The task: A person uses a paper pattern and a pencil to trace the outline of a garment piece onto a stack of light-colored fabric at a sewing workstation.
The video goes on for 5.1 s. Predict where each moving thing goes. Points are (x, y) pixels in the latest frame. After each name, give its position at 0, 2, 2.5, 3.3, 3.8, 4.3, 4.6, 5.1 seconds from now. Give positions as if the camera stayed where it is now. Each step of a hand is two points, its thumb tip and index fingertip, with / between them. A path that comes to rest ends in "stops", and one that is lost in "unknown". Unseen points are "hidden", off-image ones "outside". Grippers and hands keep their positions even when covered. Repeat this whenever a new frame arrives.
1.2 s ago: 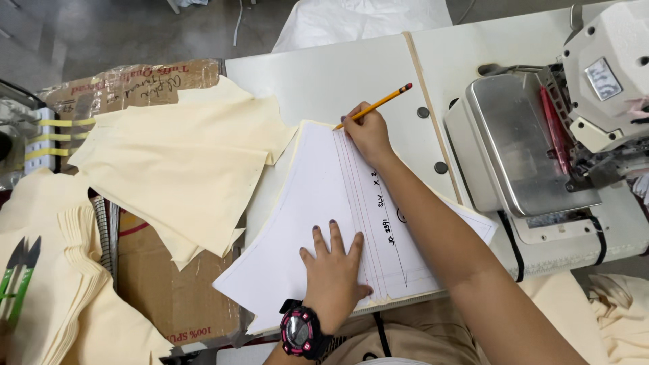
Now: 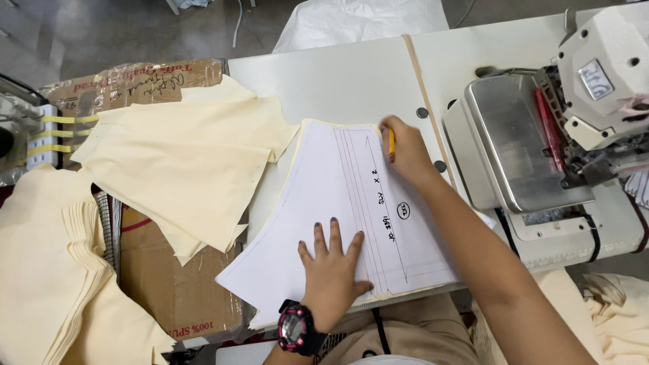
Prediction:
yellow pencil: (391, 144) hidden hidden (423, 145) (454, 262) (487, 299) (483, 295) (486, 292)
cream fabric sleeve piece: hidden (358, 213) (214, 132) (178, 159) stops
left hand: (371, 291)/(360, 237) (375, 179)/(364, 159) (127, 90)/(118, 72) (301, 218)/(291, 187) (300, 219)/(279, 193) stops

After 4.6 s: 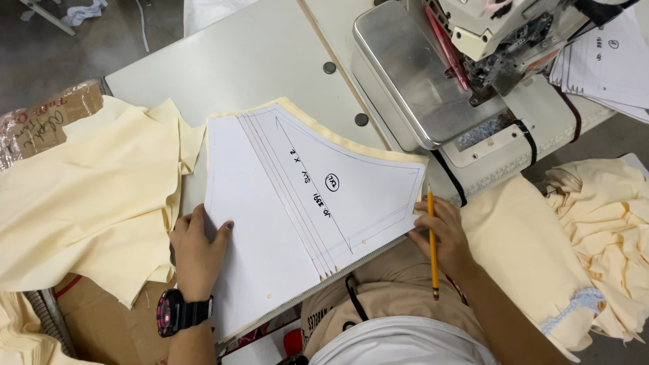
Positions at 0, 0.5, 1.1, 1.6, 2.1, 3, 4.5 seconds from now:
white paper sleeve pattern: (294, 208) (296, 201) (283, 209) stops
yellow pencil: (433, 242) (435, 239) (408, 224) (386, 232) (388, 233) (389, 245) (383, 231)
left hand: (230, 227)/(202, 214) (231, 227)/(201, 212) (318, 252)/(305, 216) (317, 250)/(301, 217) (253, 247)/(212, 230) (247, 251)/(212, 241) (317, 272)/(292, 224)
right hand: (410, 237)/(418, 231) (410, 235)/(418, 229) (371, 220)/(359, 218) (351, 236)/(356, 230) (355, 239)/(358, 233) (354, 241)/(359, 237) (352, 257)/(357, 256)

